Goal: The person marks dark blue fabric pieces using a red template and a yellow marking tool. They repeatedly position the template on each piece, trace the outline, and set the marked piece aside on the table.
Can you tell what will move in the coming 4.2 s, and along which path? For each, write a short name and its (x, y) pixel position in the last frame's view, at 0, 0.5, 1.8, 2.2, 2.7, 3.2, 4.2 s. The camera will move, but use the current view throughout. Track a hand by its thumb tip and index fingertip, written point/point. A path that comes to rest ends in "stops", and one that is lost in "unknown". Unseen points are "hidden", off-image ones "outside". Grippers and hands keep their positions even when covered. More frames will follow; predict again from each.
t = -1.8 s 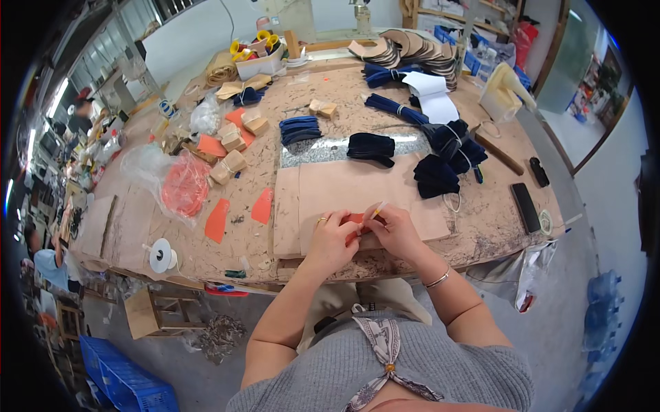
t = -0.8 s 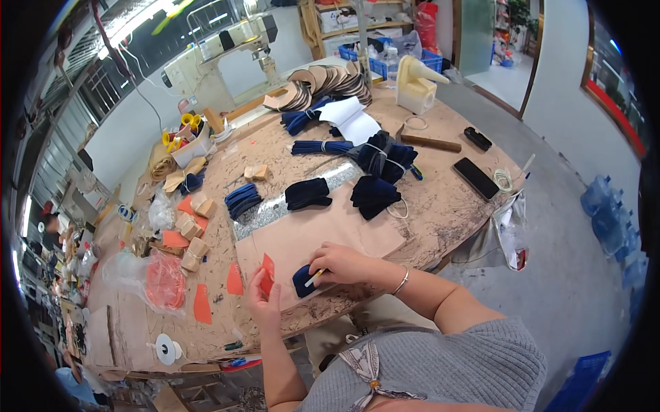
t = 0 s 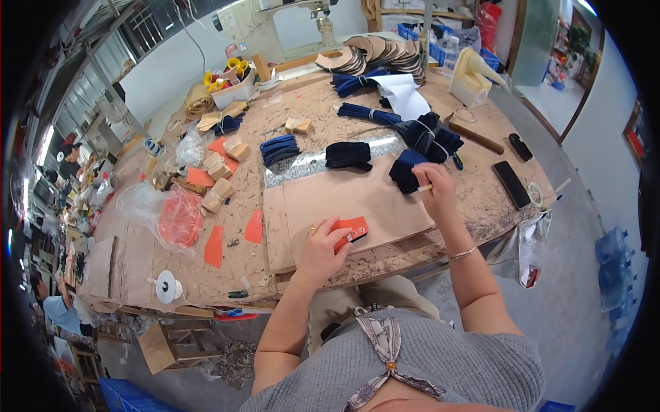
red template: (348, 231) (347, 233) (348, 233) (306, 226) (340, 234) (348, 234) (345, 231)
yellow and white marking pen: (424, 187) (396, 202) (379, 206) (344, 258) (407, 164) (415, 191) (362, 221)
dark blue fabric piece: (357, 237) (357, 237) (357, 237) (330, 241) (406, 168) (413, 166) (413, 166)
left hand: (348, 245)/(348, 231) (346, 250)/(346, 235) (347, 247)/(346, 232) (313, 240)/(307, 225) (341, 249)/(337, 233) (349, 250)/(348, 236) (348, 248)/(348, 238)
right hand: (417, 171)/(418, 172) (371, 215)/(374, 214) (365, 222)/(362, 215) (350, 246)/(341, 240) (412, 160)/(409, 155) (395, 194)/(391, 198) (355, 232)/(354, 228)

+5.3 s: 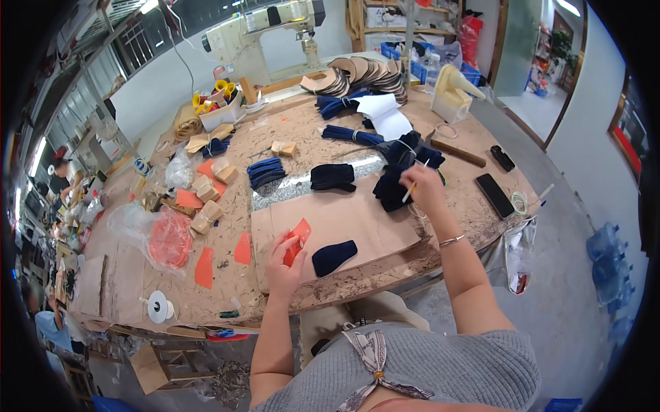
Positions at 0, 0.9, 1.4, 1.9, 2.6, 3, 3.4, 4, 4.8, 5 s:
red template: (296, 241) (338, 251) (339, 250) (338, 248) (291, 239) (301, 236) (301, 235) (278, 232) (324, 234) (324, 234)
yellow and white marking pen: (411, 186) (392, 221) (357, 235) (354, 243) (387, 190) (362, 176) (341, 164) (336, 210) (372, 195) (355, 207)
dark blue fabric piece: (334, 256) (334, 256) (334, 256) (334, 256) (371, 192) (398, 183) stops
dark blue fabric piece: hidden hidden hidden hidden hidden (329, 174) (331, 171) (334, 237) stops
left hand: (303, 253)/(296, 239) (339, 268)/(335, 252) (339, 267)/(338, 253) (338, 266)/(338, 254) (296, 250)/(288, 236) (302, 249)/(295, 235) (303, 247)/(295, 233) (288, 241)/(280, 229) (323, 248)/(321, 236) (325, 247)/(322, 235)
right hand: (404, 179)/(405, 175) (377, 230)/(379, 226) (353, 245)/(353, 242) (347, 252)/(346, 249) (382, 202)/(383, 196) (340, 178)/(339, 163) (340, 174)/(341, 161) (333, 216)/(334, 207) (359, 204)/(358, 207) (346, 210)/(346, 212)

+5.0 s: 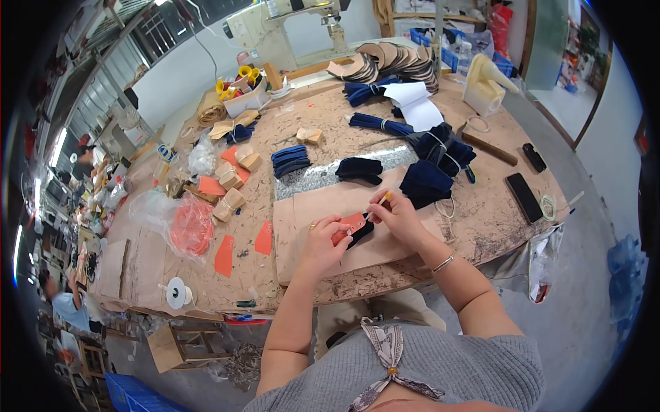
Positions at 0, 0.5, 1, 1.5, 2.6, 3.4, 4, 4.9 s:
red template: (349, 227) (348, 226) (349, 225) (328, 214) (356, 226) (358, 226) (357, 223) (324, 218)
yellow and white marking pen: (382, 201) (363, 213) (362, 215) hidden (406, 192) (372, 212) (369, 217) (404, 177)
dark blue fabric piece: (361, 230) (361, 230) (361, 230) (352, 230) (426, 178) (426, 178) (426, 178) hidden
dark blue fabric piece: hidden hidden hidden hidden (367, 231) (367, 231) (367, 231) (385, 179)
left hand: (348, 240)/(346, 228) (350, 238)/(348, 227) (354, 237)/(350, 228) (332, 226)/(325, 210) (355, 241)/(353, 227) (357, 240)/(356, 228) (358, 239)/(357, 227) (332, 228)/(324, 212)
right hand: (372, 204)/(372, 206) (360, 219)/(361, 213) (354, 221)/(353, 218) (357, 226)/(357, 213) (392, 193)/(386, 200) (368, 219)/(369, 215) (361, 224)/(361, 222) (398, 185)/(401, 177)

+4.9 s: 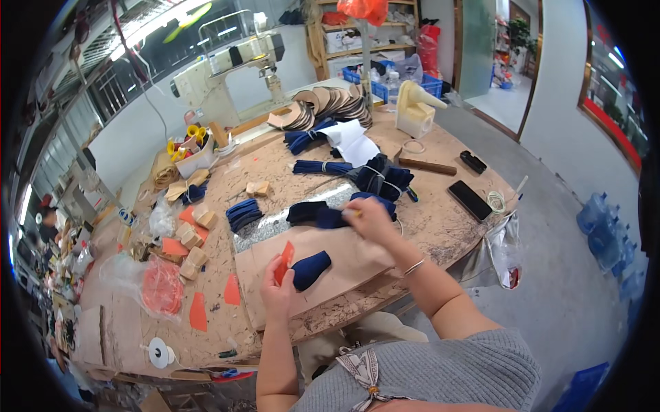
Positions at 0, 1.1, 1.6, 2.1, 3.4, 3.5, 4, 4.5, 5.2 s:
red template: (284, 263) (319, 263) (320, 262) (318, 262) (294, 262) (310, 260) (316, 265) stops
yellow and white marking pen: (350, 211) (338, 235) (330, 247) (323, 252) (361, 195) (382, 187) (371, 219) (333, 243) (326, 252)
dark blue fabric piece: (333, 216) (367, 209) (367, 209) (367, 209) hidden hidden hidden hidden hidden
dark blue fabric piece: (310, 269) (310, 269) (310, 269) (310, 269) (346, 204) (366, 202) (370, 205) stops
left hand: (293, 271)/(282, 257) (320, 277)/(316, 267) (320, 277)/(317, 267) (320, 278)/(317, 267) (300, 272)/(292, 260) (312, 272)/(306, 260) (317, 276)/(314, 267) stops
right hand: (345, 219)/(347, 212) (330, 248)/(333, 241) (327, 256)/(328, 252) (320, 259)/(321, 258) (358, 206)/(363, 202) (376, 197)/(380, 189) (362, 217)/(358, 224) (323, 250)/(322, 247) (317, 258)/(315, 257)

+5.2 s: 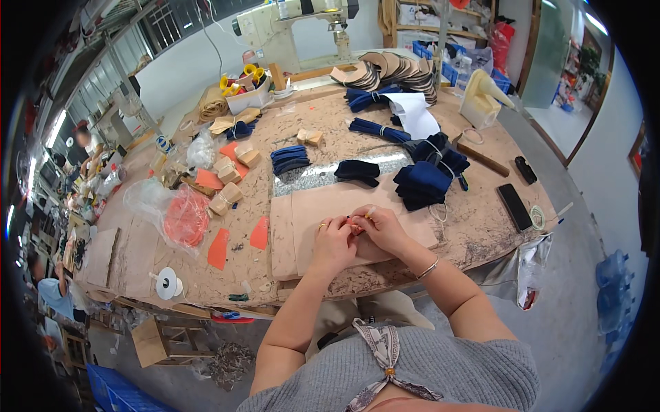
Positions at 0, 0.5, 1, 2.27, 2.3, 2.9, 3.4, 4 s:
red template: (354, 227) (311, 216) (330, 217) (350, 223) (350, 223) (348, 221) (302, 213) (317, 214)
yellow and white marking pen: (367, 215) (399, 191) (427, 170) (365, 207) (364, 207) (358, 204) (349, 215) hidden
dark blue fabric piece: (356, 233) (346, 229) (417, 177) (422, 181) (422, 181) (422, 181) (422, 181) hidden
dark blue fabric piece: hidden hidden (356, 225) (356, 225) (356, 225) (347, 226) (341, 226) (422, 178)
left hand: (352, 240)/(351, 229) (320, 227)/(316, 217) (334, 229)/(330, 218) (349, 234)/(349, 226) (349, 234)/(348, 226) (346, 234)/(346, 222) (308, 217)/(297, 206) (322, 220)/(308, 208)
right hand: (356, 219)/(355, 218) (357, 224)/(356, 212) (418, 180)/(424, 170) (362, 216)/(362, 211) (361, 217)/(361, 212) (357, 210)/(354, 207) (350, 222)/(352, 214) (351, 182)/(360, 160)

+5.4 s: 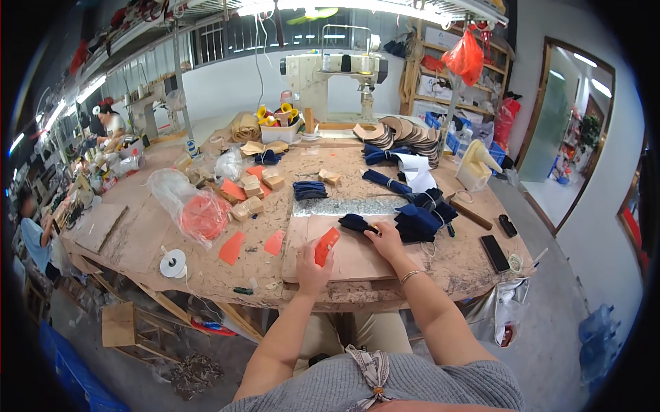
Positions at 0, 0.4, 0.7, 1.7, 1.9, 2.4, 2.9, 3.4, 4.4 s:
red template: (326, 246) (312, 246) (344, 254) (353, 261) (354, 260) (352, 257) (352, 257) (334, 249) (329, 245)
yellow and white marking pen: (373, 228) (378, 239) (386, 270) (390, 244) (373, 249) (367, 251) (363, 250) (358, 253) (363, 227)
dark blue fabric piece: hidden hidden (357, 266) (357, 266) (357, 266) (357, 266) (357, 266) (345, 263) (419, 222)
left hand: (331, 253)/(319, 239) (319, 254)/(307, 241) (343, 264)/(342, 251) (349, 269)/(350, 259) (349, 269)/(351, 260) (349, 268)/(352, 260) (351, 269)/(352, 261) (335, 257)/(335, 244) (331, 252)/(325, 236)
right hand: (366, 233)/(372, 227) (371, 242)/(369, 236) (386, 266)/(382, 256) (374, 252)/(377, 247) (366, 254)/(369, 249) (360, 257)/(360, 253) (358, 257)/(359, 254) (358, 258)/(358, 247) (361, 234)/(366, 231)

